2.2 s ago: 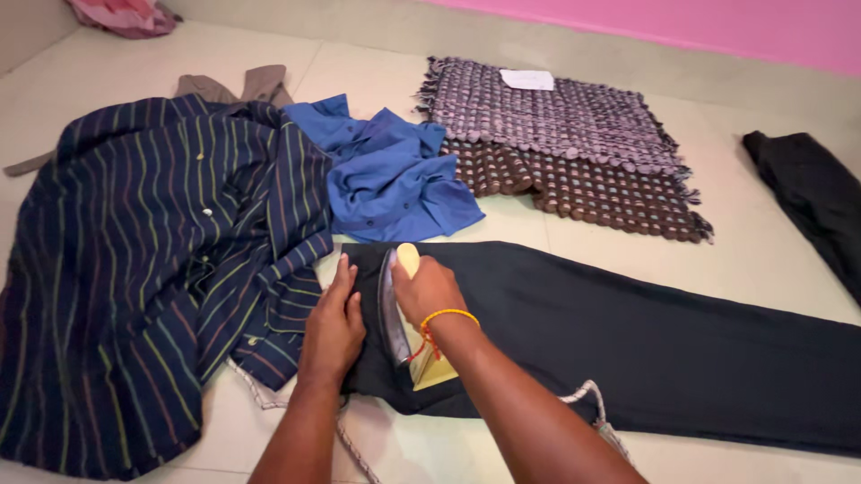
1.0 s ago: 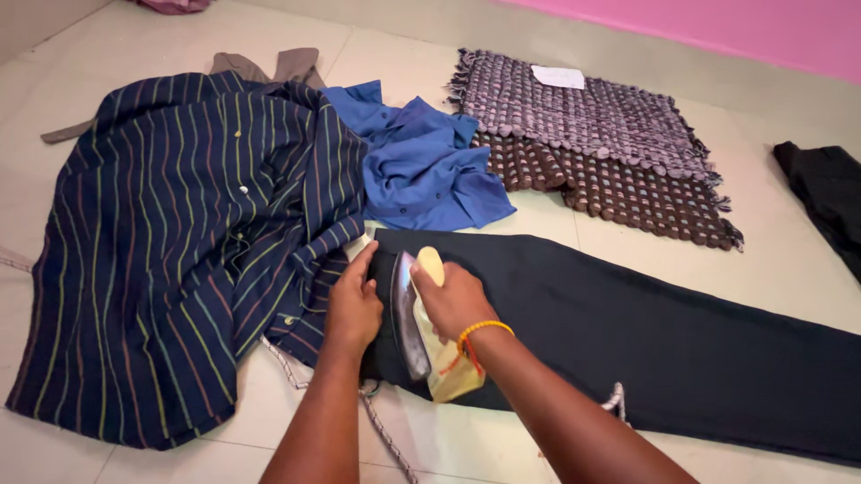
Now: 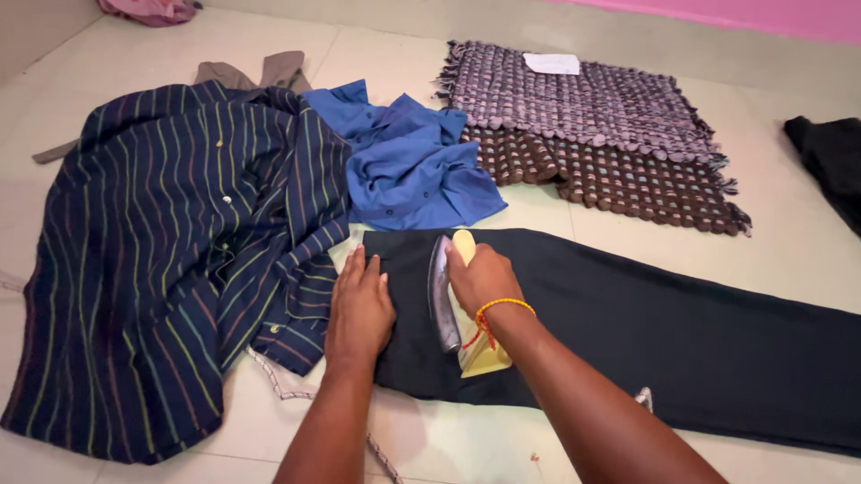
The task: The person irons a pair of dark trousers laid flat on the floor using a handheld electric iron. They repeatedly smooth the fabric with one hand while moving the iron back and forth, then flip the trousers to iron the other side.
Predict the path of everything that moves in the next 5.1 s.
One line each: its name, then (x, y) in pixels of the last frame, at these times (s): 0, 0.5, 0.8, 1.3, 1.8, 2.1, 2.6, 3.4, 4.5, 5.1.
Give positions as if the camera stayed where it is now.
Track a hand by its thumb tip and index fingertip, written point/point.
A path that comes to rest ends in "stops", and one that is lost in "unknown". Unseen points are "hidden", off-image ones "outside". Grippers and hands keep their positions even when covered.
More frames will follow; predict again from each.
cream electric iron: (465, 307) (477, 339) (485, 305) (523, 322) (514, 315) (533, 348) (519, 303) (568, 316) (579, 313) (578, 321)
left hand: (382, 276)/(372, 255) (376, 276)/(368, 257) (371, 276)/(363, 257) (380, 272)/(376, 252) (457, 298)/(451, 261) (465, 304)/(457, 263) (466, 309)/(447, 262) (467, 306)/(447, 260) (470, 308)/(447, 261) (480, 312)/(475, 266)
right hand: (449, 249)/(474, 265) (461, 283)/(483, 301) (467, 251)/(489, 270) (505, 265)/(526, 284) (499, 261)/(521, 274) (518, 288)/(539, 303) (504, 250)/(524, 265) (555, 260)/(573, 280) (566, 258)/(581, 284) (562, 266)/(580, 281)

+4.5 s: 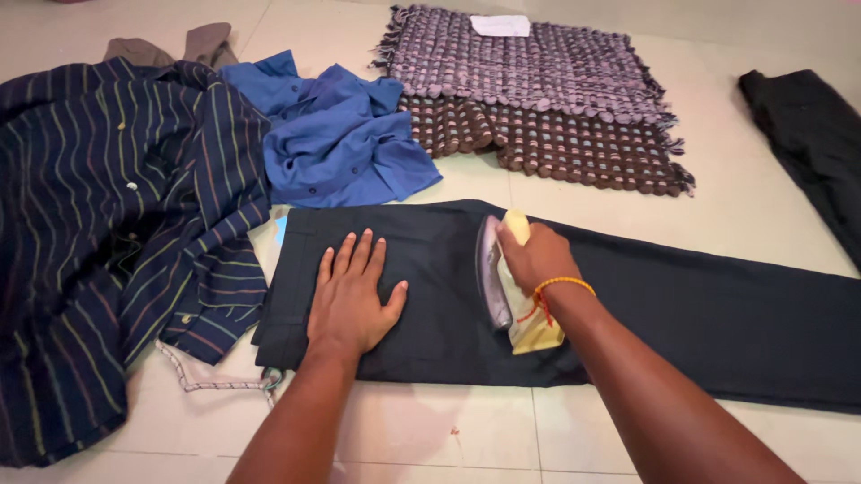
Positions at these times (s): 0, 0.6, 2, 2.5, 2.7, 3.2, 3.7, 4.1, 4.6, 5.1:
cream electric iron: (515, 284) (511, 291) (470, 317) (486, 278) (505, 308) (518, 281) (538, 320) (534, 287) (559, 325) (567, 280)
left hand: (402, 283)/(379, 236) (410, 287)/(405, 239) (384, 283)/(378, 240) (395, 290)/(392, 241) (393, 288)/(394, 238) (417, 293)/(386, 239) stops
right hand: (500, 228)/(520, 254) (492, 236)/(516, 251) (443, 274)/(466, 281) (464, 226)/(486, 244) (483, 256)/(506, 272) (500, 230)/(521, 244) (518, 268)/(538, 285) (517, 236)/(537, 251) (542, 272)/(561, 288) (559, 225)/(574, 251)

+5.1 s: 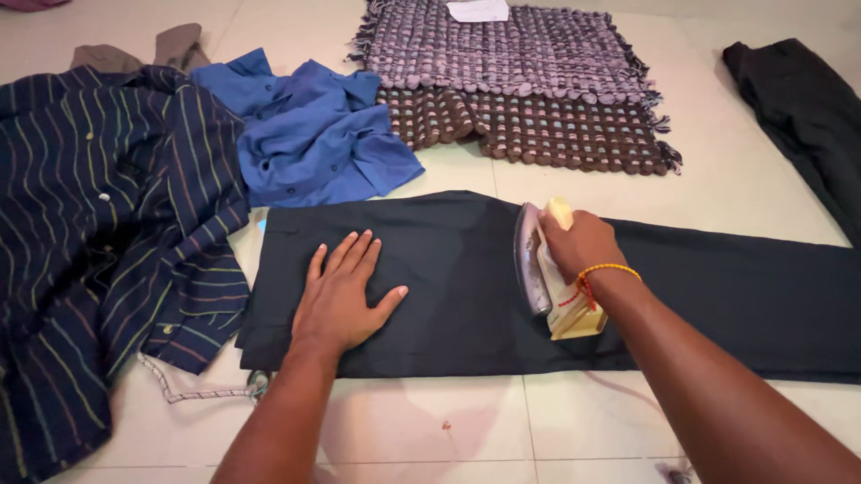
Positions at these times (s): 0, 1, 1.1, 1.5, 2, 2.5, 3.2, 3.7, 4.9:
cream electric iron: (556, 272) (555, 282) (557, 298) (542, 279) (545, 295) (556, 264) (578, 286) (603, 290) (625, 298)
left hand: (400, 291)/(374, 239) (469, 290)/(450, 233) stops
right hand: (544, 216)/(561, 242) (539, 229)/(559, 241) (541, 248)/(563, 261) (527, 225)/(547, 241) (529, 243)/(550, 255) (542, 211)/(559, 227) (565, 231)/(581, 247) (587, 236)/(602, 254) (614, 244)/(624, 265)

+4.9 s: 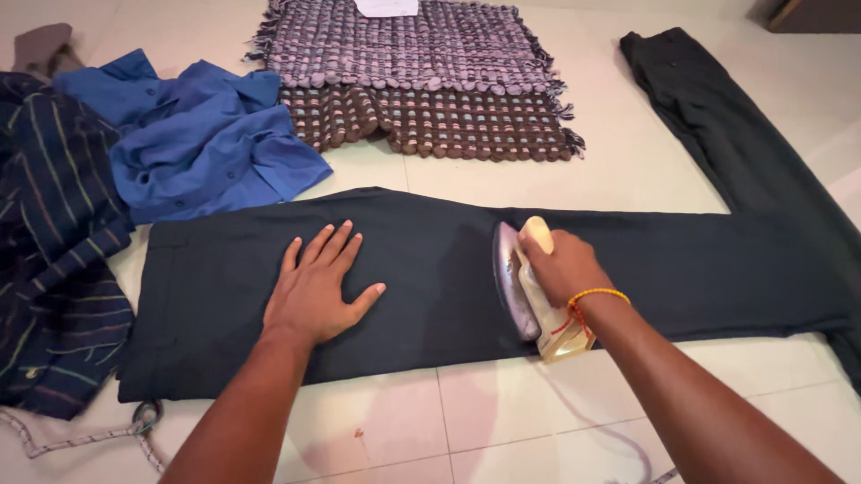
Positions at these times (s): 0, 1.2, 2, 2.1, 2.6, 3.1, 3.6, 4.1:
cream electric iron: (540, 288) (567, 267) (586, 273) (588, 265) (598, 307) (597, 265) (607, 291) (604, 265)
right hand: (524, 234)/(539, 254) (556, 213)/(567, 248) (575, 219)/(587, 249) (577, 213)/(587, 248) (583, 266)/(594, 279) (587, 225)/(595, 238) (593, 251)/(603, 273) (589, 225)/(599, 237)

